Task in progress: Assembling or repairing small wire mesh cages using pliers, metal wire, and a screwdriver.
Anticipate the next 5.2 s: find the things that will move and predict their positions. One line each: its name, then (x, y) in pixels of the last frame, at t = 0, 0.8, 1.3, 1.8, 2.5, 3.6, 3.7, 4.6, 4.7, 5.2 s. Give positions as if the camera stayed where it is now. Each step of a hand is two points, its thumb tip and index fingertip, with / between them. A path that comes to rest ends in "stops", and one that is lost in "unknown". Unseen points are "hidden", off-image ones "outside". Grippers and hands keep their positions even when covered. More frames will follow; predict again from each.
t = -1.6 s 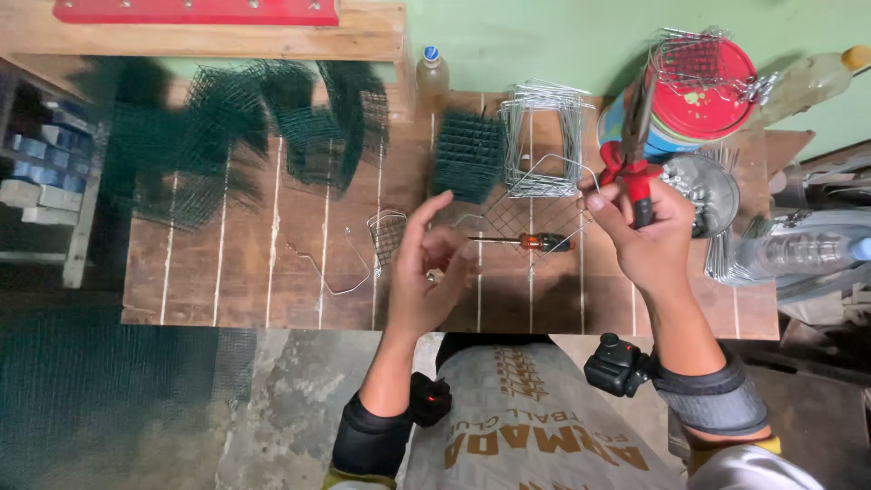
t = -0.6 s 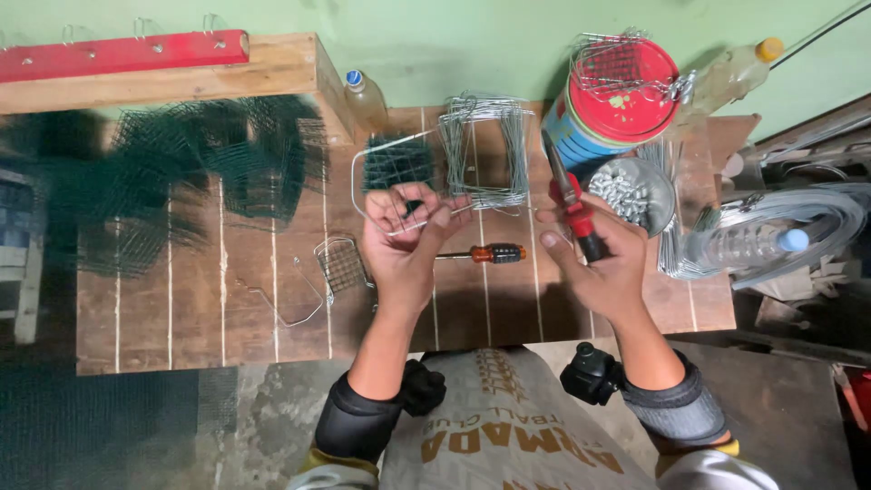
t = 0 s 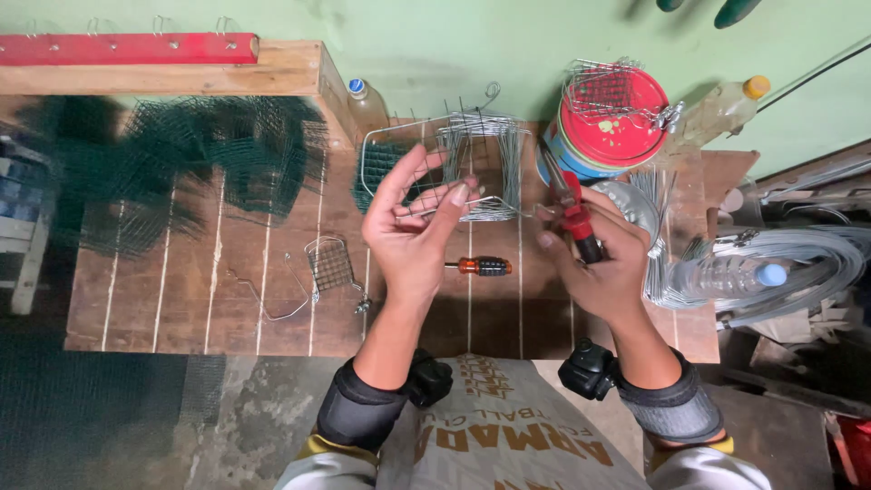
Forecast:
red-handled needle-nose pliers: (573, 211) (528, 231) (505, 233) (499, 233) (505, 229) (501, 233) (507, 236) (509, 233) (510, 231) (497, 215)
bent wire frame with mesh panel: (442, 170) (402, 150) (384, 150) (412, 167) (391, 150) (391, 175) (391, 164) (452, 180) (450, 175) (426, 151)
left hand: (456, 195)/(422, 147) (439, 187)/(363, 137) (418, 185)/(353, 133) (419, 188)/(401, 174) (425, 182)/(362, 135) (420, 198)/(374, 159) (414, 199)/(354, 144) (432, 221)/(427, 140) (435, 214)/(421, 133) (433, 197)/(394, 119)
right hand: (546, 235)/(549, 215) (539, 258)/(528, 248) (517, 256)/(507, 251) (515, 254)/(510, 259) (521, 248)/(502, 245) (510, 256)/(507, 259) (505, 259)/(506, 253) (500, 227)/(520, 234) (506, 229)/(524, 234) (483, 229)/(504, 226)

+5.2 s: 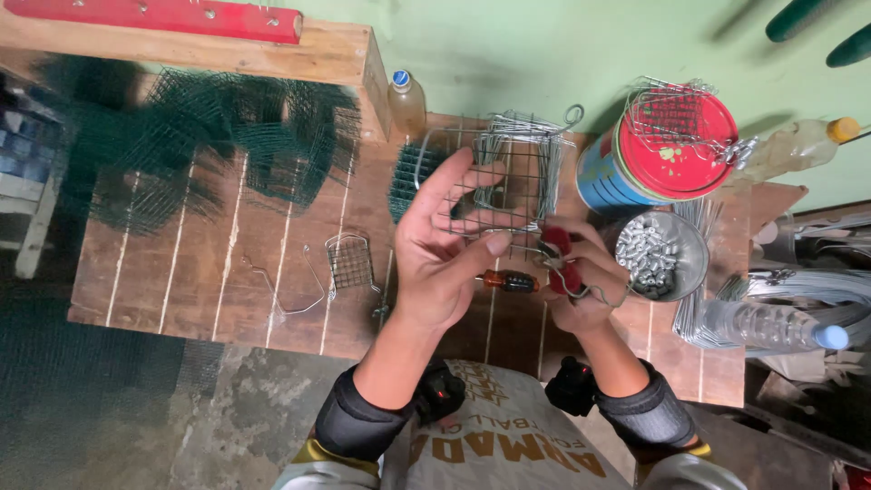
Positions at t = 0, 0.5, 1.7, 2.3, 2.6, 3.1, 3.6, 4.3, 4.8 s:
red-handled needle-nose pliers: (555, 256) (542, 258) (537, 255) (535, 257) (537, 266) (540, 268) (549, 240) (559, 248) (551, 245)
bent wire frame with mesh panel: (493, 184) (461, 171) (455, 147) (455, 150) (463, 180) (464, 162) (489, 169) (533, 175) (511, 168)
left hand: (501, 242)/(469, 153) (480, 215)/(439, 176) (484, 195)/(453, 149) (484, 195)/(455, 152) (485, 202)/(483, 186) (494, 215)/(465, 171) (506, 227)/(480, 169) (528, 251)/(522, 181) (523, 241)/(504, 174)
right hand: (539, 270)/(560, 267) (535, 280)/(533, 269) (533, 282)/(530, 266) (537, 281)/(520, 262) (544, 290)/(524, 280) (520, 289)/(542, 282) (534, 263)/(544, 241) (537, 231)/(556, 246) (528, 247)/(541, 239)

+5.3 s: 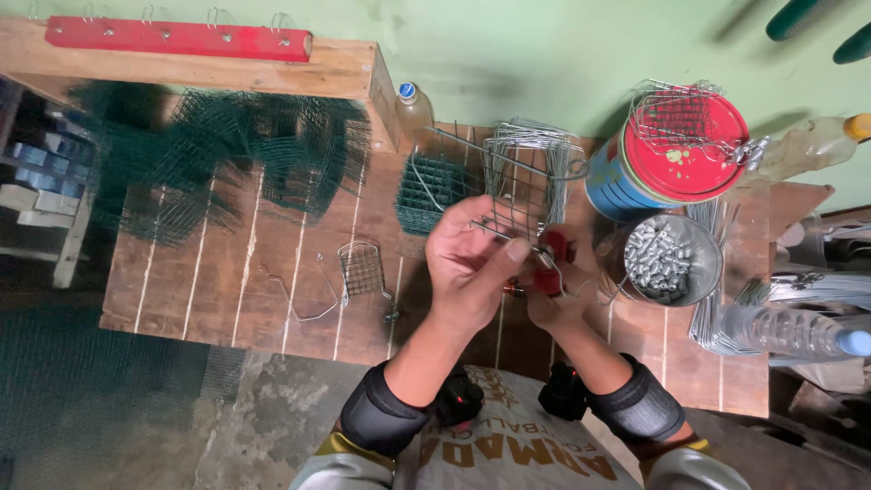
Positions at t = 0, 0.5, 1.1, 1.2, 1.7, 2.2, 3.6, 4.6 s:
red-handled needle-nose pliers: (547, 259) (547, 251) (548, 256) (545, 257) (551, 254) (548, 257) (596, 234) (556, 250)
bent wire frame with mesh panel: (493, 181) (485, 185) (476, 186) (469, 185) (471, 193) (471, 194) (497, 159) (481, 145)
left hand: (520, 250)/(495, 210) (509, 239)/(482, 205) (504, 236)/(470, 197) (501, 235)/(468, 196) (504, 235)/(475, 203) (505, 238)/(476, 205) (474, 233)/(470, 181) (470, 226)/(453, 177)
right hand: (521, 265)/(535, 248) (524, 271)/(532, 239) (531, 277)/(524, 247) (527, 281)/(521, 253) (532, 272)/(539, 267) (533, 275)/(532, 259) (584, 259)/(578, 238) (543, 283)/(557, 258)

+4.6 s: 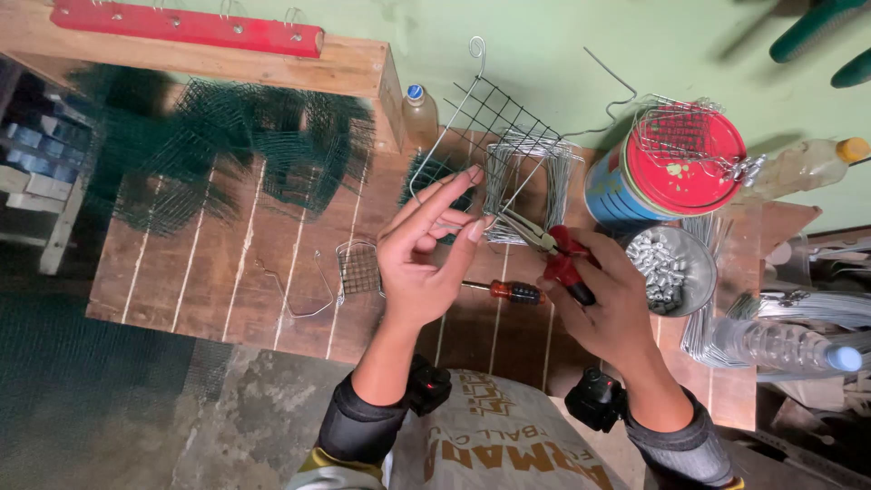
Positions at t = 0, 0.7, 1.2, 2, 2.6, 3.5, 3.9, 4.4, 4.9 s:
red-handled needle-nose pliers: (558, 252) (557, 255) (541, 262) (551, 259) (541, 263) (533, 274) (511, 284) (511, 301) (521, 320)
bent wire frame with mesh panel: (493, 143) (492, 144) (498, 158) (511, 172) (550, 227) (539, 240) (500, 223) (489, 221) (490, 241)
left hand: (476, 223)/(464, 173) (477, 223)/(463, 172) (479, 222)/(476, 187) (491, 259)/(470, 190) (489, 282)/(510, 210) (500, 317)/(506, 235) (465, 311)/(447, 258) (445, 307)/(431, 253) (458, 303)/(449, 250)
right hand: (543, 284)/(558, 259) (546, 286)/(558, 257) (539, 291)/(540, 280) (545, 293)/(547, 263) (546, 275)/(546, 230) (523, 276)/(516, 240) (499, 305)/(512, 262) (504, 332)/(518, 299) (511, 353)/(527, 319)

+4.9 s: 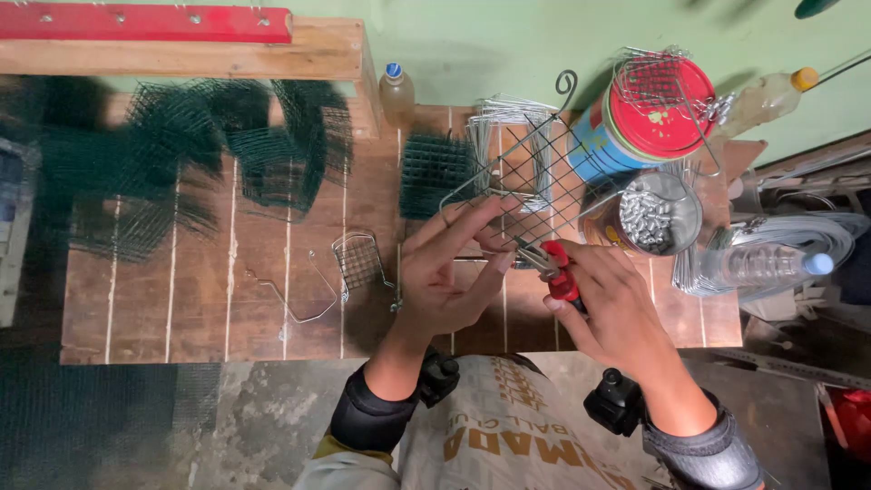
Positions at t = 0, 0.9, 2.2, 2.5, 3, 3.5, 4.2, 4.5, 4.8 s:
red-handled needle-nose pliers: (554, 269) (610, 260) (562, 261) (554, 259) (547, 255) (545, 260) (549, 240) stops
bent wire frame with mesh panel: (533, 184) (585, 191) (530, 180) (512, 176) (477, 161) (507, 182) (491, 163) (499, 165) (514, 176)
left hand: (506, 254)/(497, 198) (557, 272)/(552, 210) (500, 252)/(498, 197) (494, 250)/(485, 199) (477, 232)/(441, 187) (478, 228)/(483, 212) (481, 253)/(445, 176) (481, 258)/(452, 179) (494, 271)/(475, 187)
right hand: (550, 304)/(560, 268) (614, 295)/(613, 247) (566, 292)/(575, 267) (558, 287)/(555, 270) (553, 284)/(552, 268) (551, 287)/(549, 279) (549, 268)/(544, 240) (548, 264)/(545, 235) (549, 264)/(539, 232)

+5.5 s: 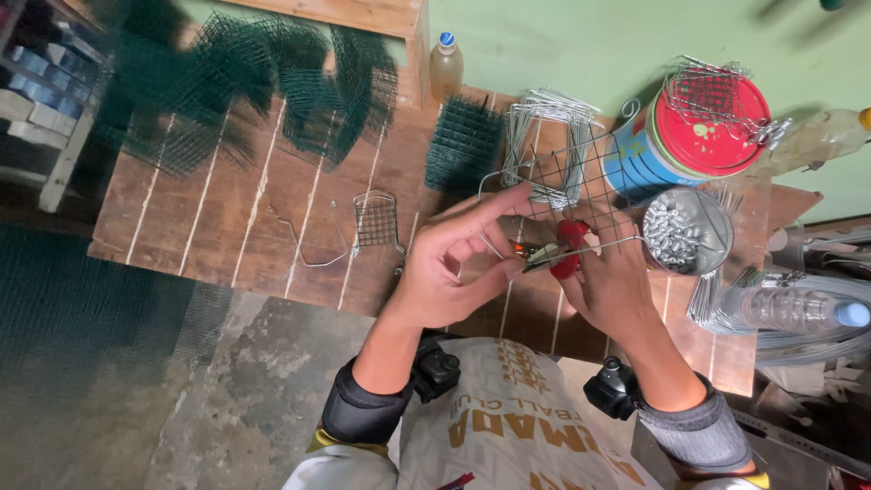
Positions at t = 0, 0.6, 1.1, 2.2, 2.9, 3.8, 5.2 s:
red-handled needle-nose pliers: (563, 250) (548, 268) (584, 238) (587, 216) (570, 203) (537, 250) (545, 246)
bent wire frame with mesh panel: (565, 197) (556, 222) (470, 185) (524, 184) (489, 195) (463, 177) (469, 202)
left hand: (514, 268)/(525, 187) (501, 279)/(513, 210) (488, 227)/(463, 186) (536, 247)/(525, 221) (504, 225)/(491, 206) (484, 205)/(465, 182) (473, 257)/(446, 185)
right hand: (563, 269)/(564, 222) (546, 293)/(543, 259) (579, 257)/(567, 250) (568, 239)/(557, 220) (549, 225)/(532, 219) (531, 288)/(518, 252) (543, 267)/(548, 241)

